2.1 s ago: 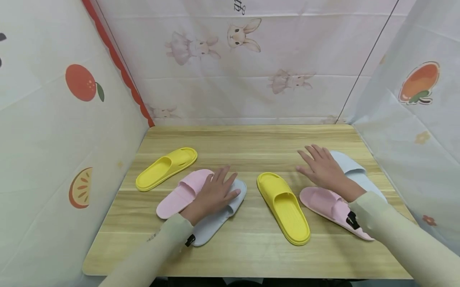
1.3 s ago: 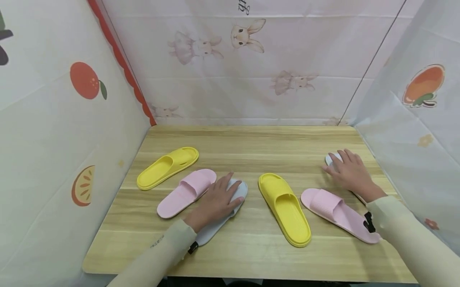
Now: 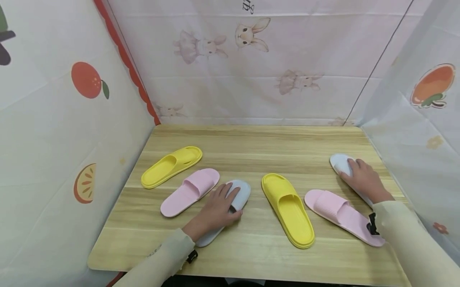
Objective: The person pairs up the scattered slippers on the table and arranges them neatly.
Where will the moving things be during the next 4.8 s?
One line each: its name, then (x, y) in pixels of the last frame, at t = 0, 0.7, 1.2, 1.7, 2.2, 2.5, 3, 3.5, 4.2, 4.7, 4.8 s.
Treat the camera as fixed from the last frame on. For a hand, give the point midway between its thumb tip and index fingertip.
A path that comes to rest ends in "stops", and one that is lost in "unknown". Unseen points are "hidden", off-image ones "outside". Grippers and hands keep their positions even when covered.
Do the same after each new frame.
light grey slipper: (223, 212) (225, 210) (227, 206) (230, 203) (232, 199) (233, 198) (234, 195) (235, 193) (235, 191) stops
light grey slipper: (358, 179) (354, 181) (350, 181) (345, 179) (335, 176) (330, 174) (322, 171) (320, 169) (316, 168) stops
left hand: (238, 198) (238, 191) (239, 186) (240, 183) unknown
right hand: (341, 165) (336, 165) (333, 164) (328, 163) (319, 160) (315, 159) (308, 156) (309, 157) (304, 155) stops

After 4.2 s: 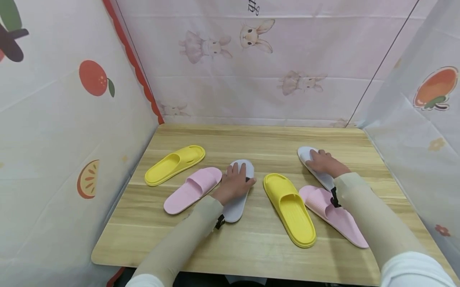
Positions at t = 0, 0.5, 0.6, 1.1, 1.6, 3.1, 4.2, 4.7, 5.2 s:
light grey slipper: (238, 190) (239, 188) (239, 187) (240, 185) hidden (243, 182) (246, 178) (247, 177) (247, 173)
light grey slipper: (318, 168) (317, 167) (316, 167) (312, 166) (307, 165) (297, 164) (290, 161) (287, 159) (286, 158)
right hand: (306, 156) (305, 155) (304, 155) (299, 153) (294, 152) (284, 149) (279, 146) (277, 144) (276, 143)

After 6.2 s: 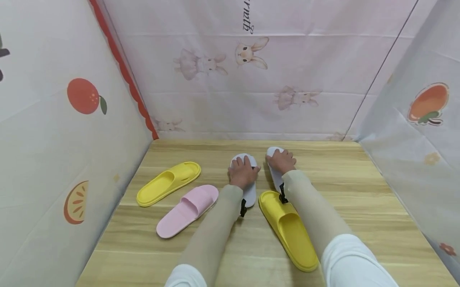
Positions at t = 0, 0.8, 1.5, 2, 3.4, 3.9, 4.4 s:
light grey slipper: (245, 180) (245, 174) (245, 170) (243, 166) stops
light grey slipper: (278, 170) (273, 167) (270, 166) (268, 164) stops
left hand: (249, 160) (248, 156) (248, 153) (247, 150) (245, 146) (244, 143) (243, 135)
right hand: (270, 154) (267, 151) (263, 151) (262, 149) (259, 148) (260, 145) (254, 138)

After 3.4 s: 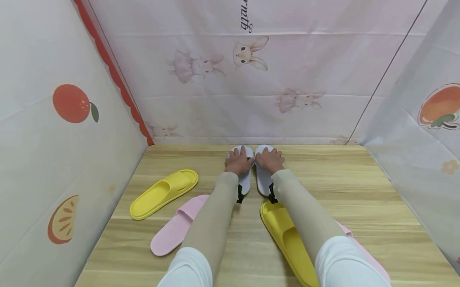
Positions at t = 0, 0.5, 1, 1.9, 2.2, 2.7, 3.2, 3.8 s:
left hand: (245, 151) (244, 149) (243, 140) unknown
right hand: (259, 153) (261, 150) (255, 143) (245, 141) (245, 145) (252, 162) (271, 182) (286, 192)

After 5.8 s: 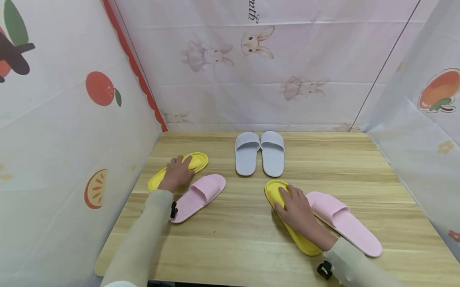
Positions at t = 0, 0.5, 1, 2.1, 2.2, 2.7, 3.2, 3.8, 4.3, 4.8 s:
yellow slipper: (178, 171) (178, 170) (180, 174) (184, 187) (184, 189) (183, 193) (184, 191) (186, 185) (188, 180) (188, 178)
yellow slipper: (293, 216) (292, 216) (289, 217) (266, 215) (263, 215) (253, 212) (244, 206) (235, 199) (228, 193) (225, 189)
pink slipper: (197, 198) (197, 198) (197, 198) (200, 210) (201, 213) (200, 215) (197, 217) (194, 219) stops
left hand: (189, 163) (190, 163) (192, 166) (198, 178) (198, 180) (196, 181) (195, 178) (195, 171) (195, 167) (194, 165)
right hand: (274, 195) (274, 194) (271, 195) (247, 194) (246, 194) (235, 192) (226, 188) (219, 181) (215, 175) (212, 172)

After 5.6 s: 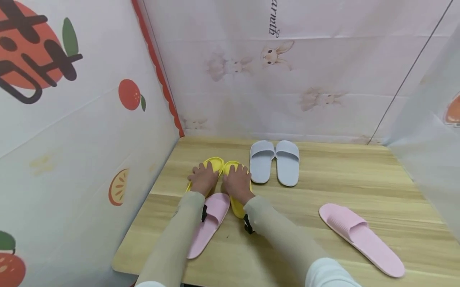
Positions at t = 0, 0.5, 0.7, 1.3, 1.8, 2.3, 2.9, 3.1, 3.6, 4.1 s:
yellow slipper: (205, 180) (205, 181) (205, 181) (206, 179) (207, 177) (208, 175) (209, 173) stops
yellow slipper: (237, 189) (239, 189) (239, 190) (237, 187) (236, 185) (236, 183) (235, 180) (235, 179) (234, 177) (234, 175)
left hand: (211, 168) (210, 167) (210, 168) (211, 166) (211, 164) (212, 163) (213, 160) (213, 159) stops
right hand: (226, 171) (226, 174) (226, 175) (226, 172) (225, 170) (225, 168) (225, 165) (225, 164) (224, 162) (224, 160)

